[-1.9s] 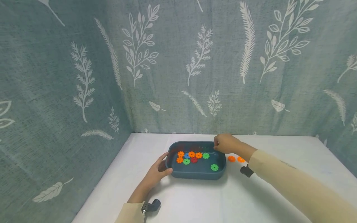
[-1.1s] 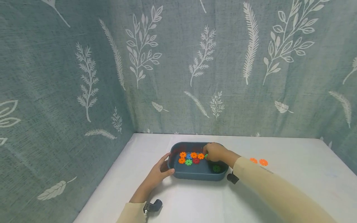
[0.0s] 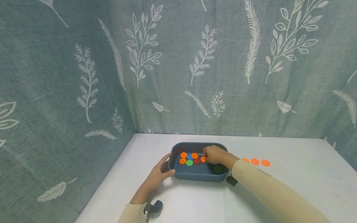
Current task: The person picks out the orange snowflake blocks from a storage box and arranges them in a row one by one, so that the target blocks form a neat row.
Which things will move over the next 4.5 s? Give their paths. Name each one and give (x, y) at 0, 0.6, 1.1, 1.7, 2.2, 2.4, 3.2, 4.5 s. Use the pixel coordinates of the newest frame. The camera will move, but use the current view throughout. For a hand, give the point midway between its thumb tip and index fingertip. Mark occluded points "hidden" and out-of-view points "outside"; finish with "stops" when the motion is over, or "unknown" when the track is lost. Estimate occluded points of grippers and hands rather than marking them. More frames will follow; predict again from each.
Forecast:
orange snowflake block: (204, 159) (204, 159) (205, 160) (213, 158) (226, 155) (231, 154) (253, 159) (273, 161)
right hand: (200, 159) (200, 160) (201, 159) (209, 157) (222, 154) (227, 154) (249, 159) (269, 160)

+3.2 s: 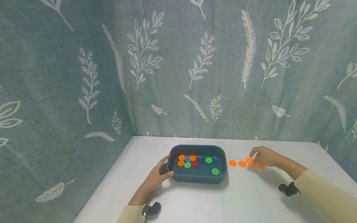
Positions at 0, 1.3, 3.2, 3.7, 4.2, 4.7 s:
orange snowflake block: (250, 160) (269, 162) hidden (271, 164) stops
right hand: (246, 161) (265, 162) unknown

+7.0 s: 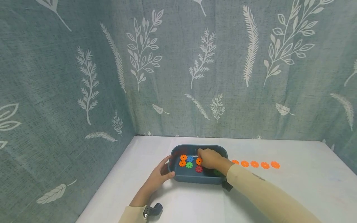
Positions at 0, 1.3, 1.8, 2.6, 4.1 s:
orange snowflake block: (199, 162) (210, 153) (222, 154) (241, 158) (275, 164)
right hand: (196, 161) (207, 152) (219, 153) (237, 157) (272, 162)

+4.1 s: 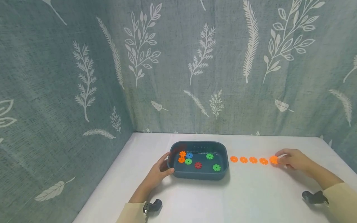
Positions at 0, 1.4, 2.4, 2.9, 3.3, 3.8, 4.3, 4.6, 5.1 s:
orange snowflake block: (274, 160) (285, 161) stops
right hand: (270, 158) (281, 160) (280, 163) (269, 158) (250, 154) (229, 148) (206, 151) (198, 154) (186, 158)

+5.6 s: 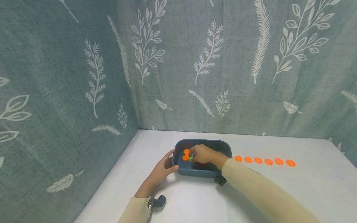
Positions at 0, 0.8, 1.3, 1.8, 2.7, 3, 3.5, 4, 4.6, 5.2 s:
orange snowflake block: (186, 158) (185, 165) (187, 168) (187, 168) (196, 168) (205, 163) (217, 156) (228, 156) (237, 154) (247, 151)
left hand: (172, 157) (173, 165) stops
right hand: (185, 160) (183, 169) (184, 169) (183, 169) (191, 168) (200, 163) (213, 158) (223, 158) (233, 155) (243, 152)

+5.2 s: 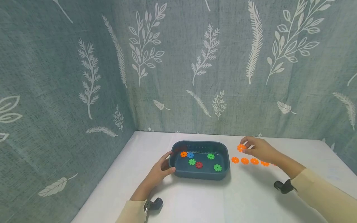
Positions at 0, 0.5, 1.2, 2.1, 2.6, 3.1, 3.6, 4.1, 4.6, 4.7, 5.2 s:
orange snowflake block: (242, 148) (253, 148) (273, 151) (289, 153) (294, 157) (296, 161) (297, 163) stops
right hand: (236, 148) (247, 148) (266, 150) (284, 153) (290, 156) (293, 160) (295, 163) (296, 163) (284, 156) (279, 155) (250, 146)

